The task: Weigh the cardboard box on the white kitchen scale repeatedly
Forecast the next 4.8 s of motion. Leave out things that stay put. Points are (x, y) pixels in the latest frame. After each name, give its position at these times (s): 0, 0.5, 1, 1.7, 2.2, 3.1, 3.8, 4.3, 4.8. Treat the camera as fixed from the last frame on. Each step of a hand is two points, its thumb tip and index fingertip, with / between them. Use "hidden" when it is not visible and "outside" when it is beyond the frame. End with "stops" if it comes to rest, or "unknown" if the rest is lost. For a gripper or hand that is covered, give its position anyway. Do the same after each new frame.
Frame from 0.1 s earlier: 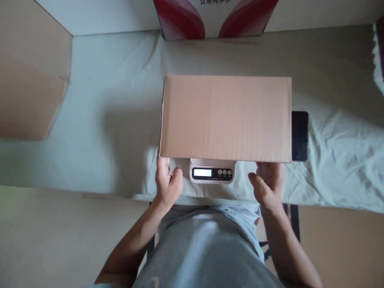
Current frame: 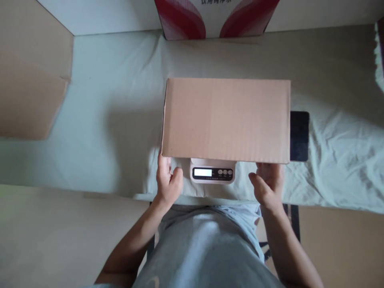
small plain brown cardboard box: (227, 120) (226, 122) (227, 122) (244, 51) (221, 77) (220, 78) (243, 56) (229, 118) (226, 123)
left hand: (179, 166)/(173, 141) (176, 164)/(172, 145) (171, 164)/(160, 142) (182, 129)/(169, 98) (184, 122)/(176, 100) (179, 130)/(166, 108) (180, 125)/(166, 89) (177, 168)/(165, 139) (177, 166)/(161, 141)

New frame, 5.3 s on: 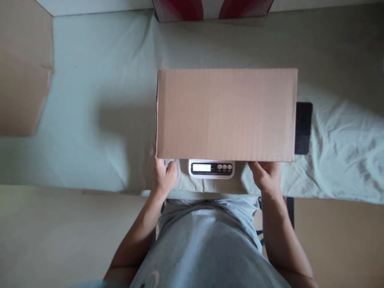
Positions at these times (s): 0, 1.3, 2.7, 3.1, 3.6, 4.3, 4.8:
small plain brown cardboard box: (226, 114) (223, 61) (247, 36) (232, 105) (225, 118) (223, 116) (226, 121)
left hand: (171, 161)/(167, 141) (185, 115)/(171, 92) (178, 134)/(164, 96) (177, 164)/(161, 136) (177, 166)/(155, 141) (170, 159)/(158, 138) (166, 176)/(153, 158)
right hand: (248, 159)/(251, 154) (245, 122)/(258, 96) (266, 137)/(293, 105) (251, 171)/(272, 146) (249, 173)/(272, 148) (245, 165)/(256, 147) (261, 184)/(285, 161)

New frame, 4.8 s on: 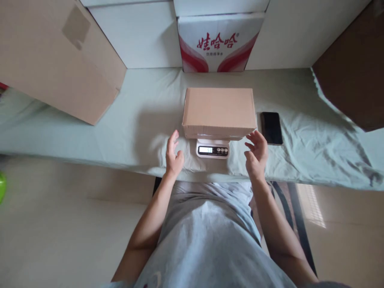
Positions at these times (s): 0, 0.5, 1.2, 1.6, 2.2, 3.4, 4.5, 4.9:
small plain brown cardboard box: (220, 112) (218, 107) (217, 93) (217, 94) (217, 94) (220, 119) (222, 92) (219, 84)
left hand: (180, 151)/(175, 132) (186, 129)/(181, 117) (191, 101)/(188, 100) (192, 115)/(188, 111) (188, 123)/(183, 111) (183, 147)/(178, 126) (192, 122)/(185, 107) (191, 100)/(188, 94)
right hand: (245, 153)/(255, 133) (238, 142)/(248, 121) (234, 121)/(241, 104) (234, 128)/(241, 110) (236, 127)/(240, 110) (241, 147)/(252, 133) (242, 127)/(248, 115) (238, 112)/(241, 99)

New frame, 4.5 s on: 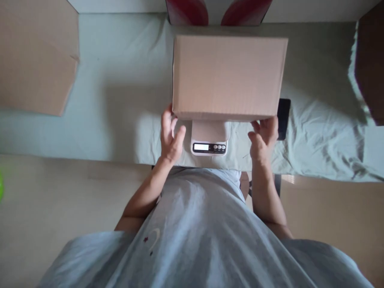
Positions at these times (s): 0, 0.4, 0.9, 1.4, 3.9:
small plain brown cardboard box: (228, 78) (225, 57) (220, 69) (220, 69) (222, 106)
left hand: (186, 129)/(176, 105) (183, 92)/(180, 76) (178, 104)/(169, 93) (181, 116)/(177, 100) (174, 138)/(171, 122)
right hand: (248, 132)/(257, 115) (245, 106)/(252, 87) (240, 116)/(252, 96) (236, 119)/(245, 102) unknown

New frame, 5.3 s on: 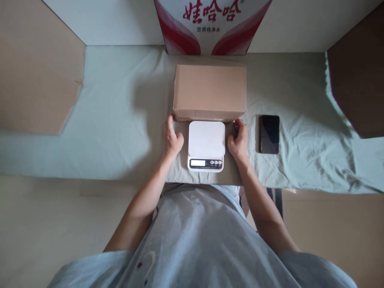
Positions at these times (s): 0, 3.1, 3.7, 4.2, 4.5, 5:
small plain brown cardboard box: (210, 92) (225, 82) (211, 91) stops
left hand: (178, 135)/(171, 115) (178, 134)/(171, 109) (181, 124)/(177, 107) (176, 134)/(175, 117) (178, 132)/(175, 117) (162, 102)/(181, 93)
right hand: (230, 138)/(236, 120) (241, 137)/(249, 126) (230, 128)/(232, 115) (233, 142)/(231, 125) (232, 142)/(232, 125) (261, 109)/(234, 94)

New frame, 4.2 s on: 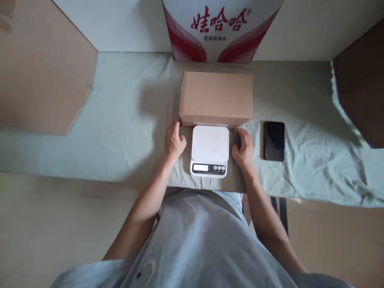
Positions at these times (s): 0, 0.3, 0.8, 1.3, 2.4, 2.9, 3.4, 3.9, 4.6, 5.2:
small plain brown cardboard box: (216, 98) (216, 98) (215, 97) (226, 115) (220, 126) (220, 127) (228, 101) (219, 92) (216, 96) (216, 96)
left hand: (180, 137)/(179, 120) (181, 135)/(179, 120) (167, 105)/(187, 96) (169, 133)/(189, 120) (151, 141)/(168, 134) (158, 143)/(170, 133) (166, 134)/(185, 132) (171, 106)/(186, 102) (164, 121)/(164, 111) (162, 130)/(168, 121)
right hand: (237, 147)/(236, 129) (236, 146)/(237, 129) (267, 114)/(239, 99) (287, 149)/(255, 124) (274, 149)/(256, 137) (277, 152)/(258, 140) (295, 142)/(265, 126) (270, 110)/(247, 105) (266, 126)/(252, 120) (257, 131)/(251, 126)

